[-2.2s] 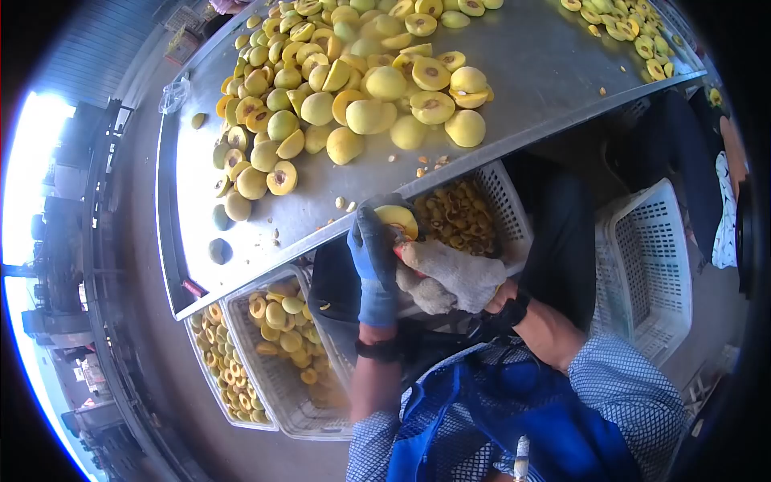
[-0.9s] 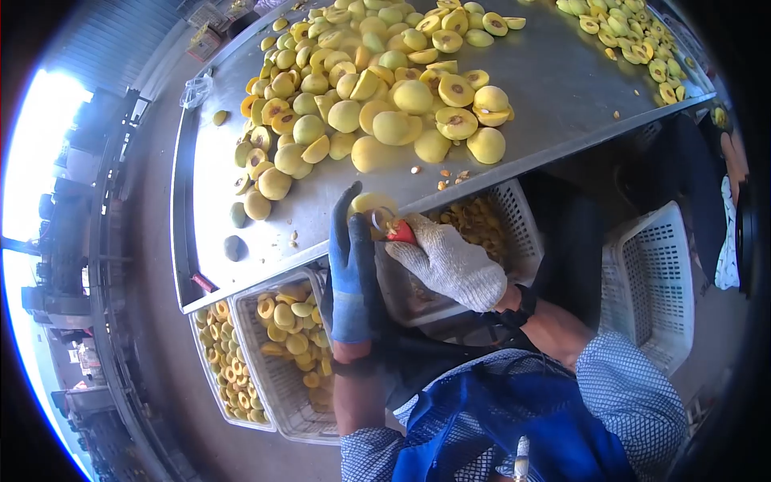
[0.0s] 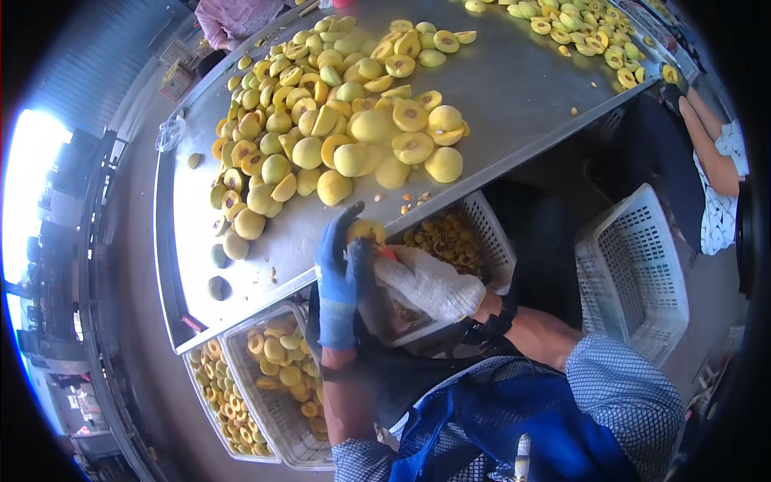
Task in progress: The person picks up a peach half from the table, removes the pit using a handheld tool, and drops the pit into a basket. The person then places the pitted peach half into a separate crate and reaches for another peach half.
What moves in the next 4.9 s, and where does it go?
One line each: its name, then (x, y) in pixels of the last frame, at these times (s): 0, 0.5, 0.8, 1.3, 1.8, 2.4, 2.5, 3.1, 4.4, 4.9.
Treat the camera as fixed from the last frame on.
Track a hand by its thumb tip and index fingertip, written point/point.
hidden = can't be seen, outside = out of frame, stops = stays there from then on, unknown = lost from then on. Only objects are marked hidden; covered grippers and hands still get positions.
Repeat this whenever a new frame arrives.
red-handled pitting tool: (383, 252) (380, 280) (387, 282) (405, 301) (405, 302) (418, 278) (423, 267) (395, 267) (402, 281) (398, 291)
yellow peach half: (366, 234) (385, 262) (382, 262) (407, 277) (364, 290) hidden hidden hidden hidden hidden
yellow peach half: (334, 187) (334, 187) (334, 187) (334, 187) (334, 187) (338, 181) (333, 191) (367, 254) (387, 264) (398, 269)
left hand: (365, 236)/(358, 210) (383, 247)/(390, 249) (354, 244)/(379, 242) (400, 259)/(412, 257) (323, 276)/(352, 270) (352, 192)/(325, 170) (349, 203)/(325, 182) (329, 260)/(352, 232) (387, 252)/(395, 243) (381, 260)/(399, 249)
right hand: (380, 269)/(378, 263) (388, 289)/(383, 312) (384, 299)/(387, 312) (419, 303)/(415, 325) (418, 337)/(406, 329) (422, 293)/(430, 306) (424, 283)/(426, 296) (410, 269)/(407, 301) (399, 295)/(398, 303) (409, 295)/(405, 318)

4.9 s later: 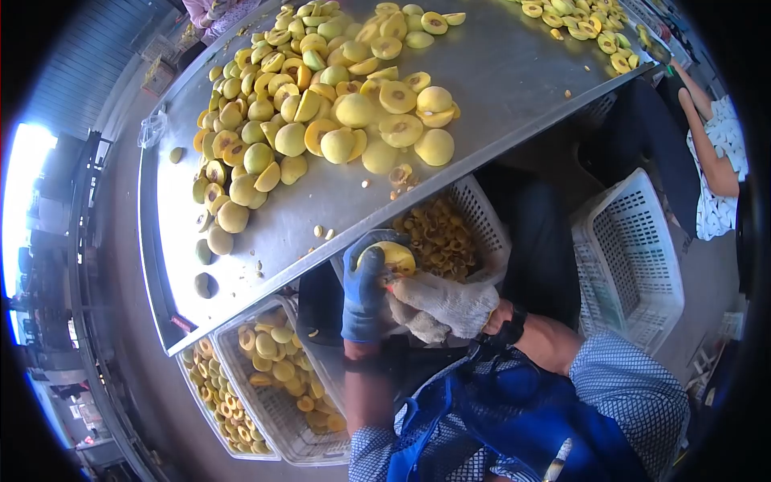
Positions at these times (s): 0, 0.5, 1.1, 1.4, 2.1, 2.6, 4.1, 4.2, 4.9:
red-handled pitting tool: (390, 282) (403, 291) (426, 295) (427, 242) (407, 235) (386, 250) (406, 280) (423, 252) (401, 223)
yellow peach half: (389, 258) (402, 261) (379, 272) (250, 331) hidden hidden hidden hidden hidden
yellow peach half: (339, 145) (339, 145) (339, 145) (339, 145) (332, 212) (367, 236) (316, 294) hidden hidden
yellow peach half: (267, 177) (267, 177) (267, 177) (267, 177) (267, 177) (267, 177) (267, 177) (267, 177) (301, 209)
left hand: (371, 250)/(389, 237) (369, 261)/(405, 236) (331, 271)/(378, 247) (260, 317)/(240, 310) (309, 210)/(315, 198) (327, 228)/(357, 215) (276, 284)/(316, 269) (272, 307)/(271, 306) (298, 231)/(290, 200)
right hand: (402, 286)/(399, 310) (416, 291)/(405, 311) (442, 295)/(429, 316) (433, 244)/(436, 275) (408, 253)/(409, 243) (380, 265)/(393, 259) (413, 291)/(424, 306) (425, 270)/(427, 286) (397, 241)/(398, 255)

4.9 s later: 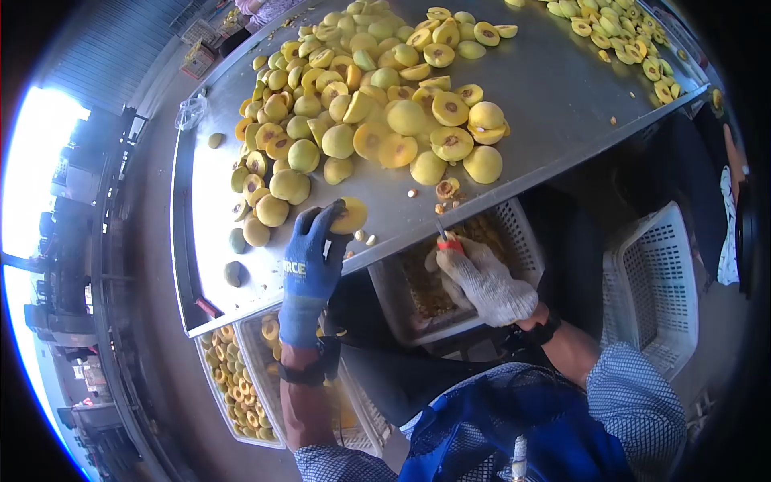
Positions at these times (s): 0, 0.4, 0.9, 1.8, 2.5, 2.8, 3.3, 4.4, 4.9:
red-handled pitting tool: (447, 241) (439, 256) (430, 276) (434, 288) (454, 275) (438, 281) (414, 285) stops
yellow peach half: (348, 216) (405, 269) (407, 269) (423, 274) (353, 319) hidden hidden hidden hidden
yellow peach half: (271, 210) (271, 210) (271, 210) (271, 210) (271, 210) (271, 210) (304, 264) (402, 279) (389, 277)
left hand: (342, 237)/(337, 205) (394, 284)/(392, 248) (395, 275)/(399, 250) (398, 260)/(419, 255) (338, 300)/(348, 295) (283, 220)/(254, 201) (278, 276)/(284, 242) (385, 268)/(383, 250) (381, 287)/(386, 261)
right hand: (442, 259)/(440, 272) (420, 275)/(423, 269) (427, 292)/(430, 284) (428, 305)/(435, 295) (465, 274)/(460, 301) (439, 288)/(439, 301) (410, 303)/(419, 294) (413, 308)/(421, 284) (406, 306)/(416, 289)

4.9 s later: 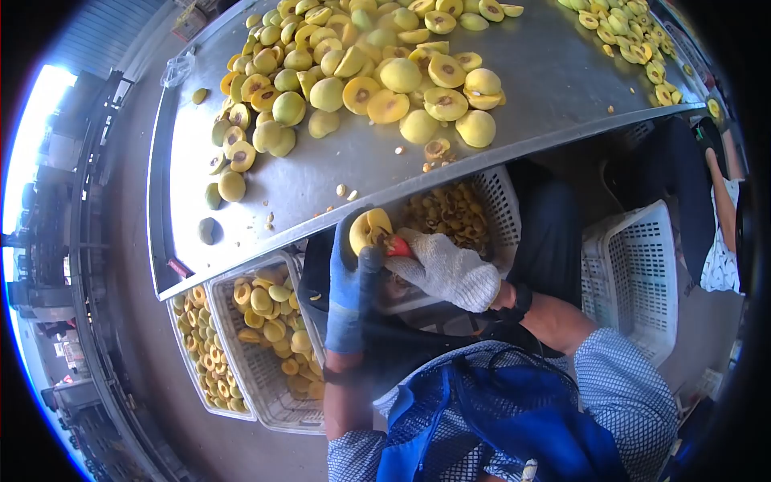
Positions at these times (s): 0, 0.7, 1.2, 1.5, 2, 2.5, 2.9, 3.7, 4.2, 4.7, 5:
red-handled pitting tool: (395, 245) (396, 253) (401, 257) (402, 261) (395, 270) (401, 259) (403, 262) (411, 275) (449, 226) (457, 225) (427, 197)
yellow peach half: (371, 231) (378, 245) (377, 242) (386, 242) (389, 249) (396, 239) (402, 240) (410, 245) hidden hidden hidden
yellow peach half: (388, 106) (388, 106) (388, 106) (388, 106) (388, 106) (388, 106) (388, 106) (388, 106) (388, 106) (398, 122) (389, 169)
left hand: (363, 239)/(369, 214) (366, 231)/(379, 223) (382, 238)/(374, 221) (392, 231)/(393, 226) (396, 243)/(394, 229) (391, 234)/(391, 219) (389, 231)/(405, 223) (361, 232)/(396, 222) (280, 237)/(264, 224) (401, 131)/(377, 106) (387, 170)/(372, 151)
right hand: (389, 263)/(400, 247) (390, 272)/(393, 253) (395, 271)/(399, 261) (398, 271)/(398, 279) (401, 276)/(400, 294) (405, 267)/(405, 287) (408, 264)/(404, 285) (419, 268)/(415, 293) (451, 232)/(449, 258) (462, 230)/(447, 244) (427, 218)/(427, 208)

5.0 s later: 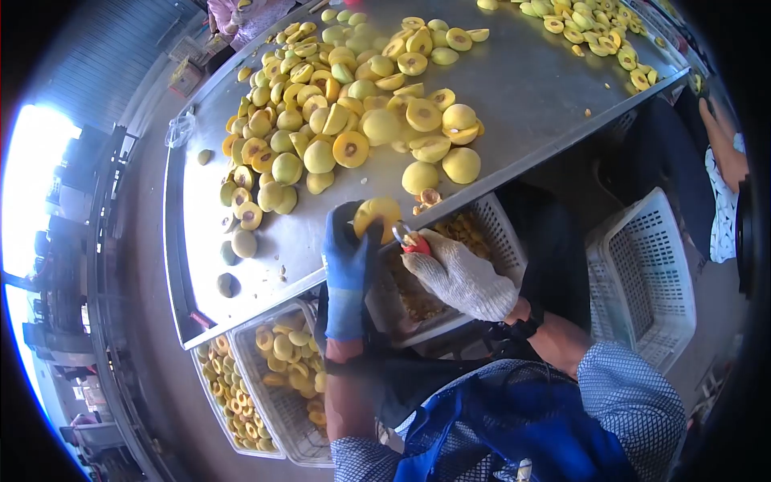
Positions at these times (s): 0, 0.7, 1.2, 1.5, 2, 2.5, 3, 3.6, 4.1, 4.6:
red-handled pitting tool: (412, 241) (406, 250) (418, 272) (427, 280) (454, 263) (464, 245) (410, 254) (420, 262) (425, 282) (444, 265)
yellow peach half: (377, 219) (395, 228) (407, 257) (404, 261) hidden hidden hidden hidden hidden hidden
yellow peach half: (420, 178) (420, 178) (420, 178) (420, 178) (420, 178) (402, 180) (388, 248) (406, 247) (411, 267) (368, 293)
left hand: (377, 220)/(361, 205) (382, 235)/(375, 211) (387, 254)/(389, 235) (384, 258)/(381, 242) (312, 277)/(305, 257) (409, 197)/(405, 167) (364, 245)/(380, 222) (385, 233)/(402, 226) (413, 251)/(418, 247) (333, 276)/(366, 266)
right hand: (412, 260)/(414, 250) (406, 266)/(400, 265) (430, 290)/(420, 281) (431, 295)/(438, 278) (453, 274)/(461, 266) (461, 260)/(469, 254) (406, 274)/(417, 254) (416, 278)/(426, 269) (420, 301)/(423, 304) (451, 273)/(449, 299)

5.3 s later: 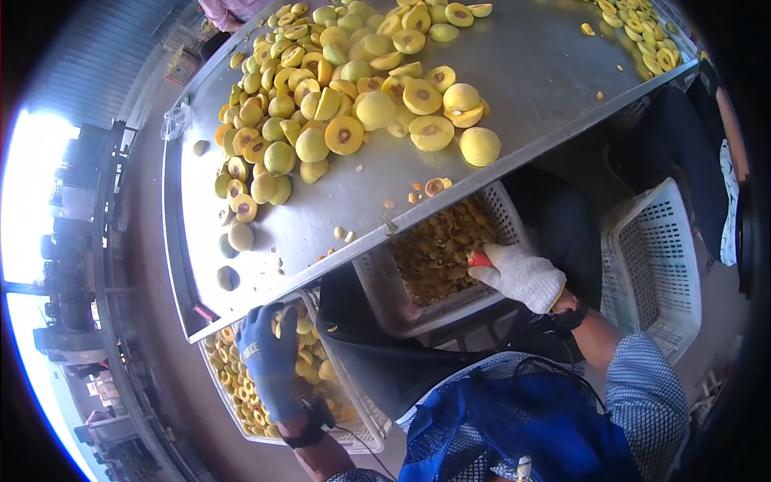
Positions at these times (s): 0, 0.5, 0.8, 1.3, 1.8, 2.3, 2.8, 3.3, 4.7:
red-handled pitting tool: (476, 258) (461, 247) (418, 231) (417, 252) (422, 255) (422, 259) (427, 272) (423, 278) (443, 295)
yellow peach half: (345, 134) (355, 136) (354, 195) (379, 236) (392, 241) (401, 240) (415, 251) (415, 254) (438, 269)
left hand: (296, 303)/(285, 297) (358, 142)/(337, 120) (353, 193)/(340, 174) (365, 241)/(357, 215) (378, 239)/(371, 220) (380, 234)/(390, 217) (399, 238)/(408, 234) (395, 240)/(406, 235) (406, 255)/(428, 245)
right hand: (472, 272)/(485, 260) (457, 263)/(470, 253) (420, 255)/(432, 234) (411, 273)/(425, 251) (415, 272)/(431, 256) (413, 272)/(422, 262) (421, 293)/(413, 292) (420, 298)/(411, 306) (437, 312)/(436, 310)

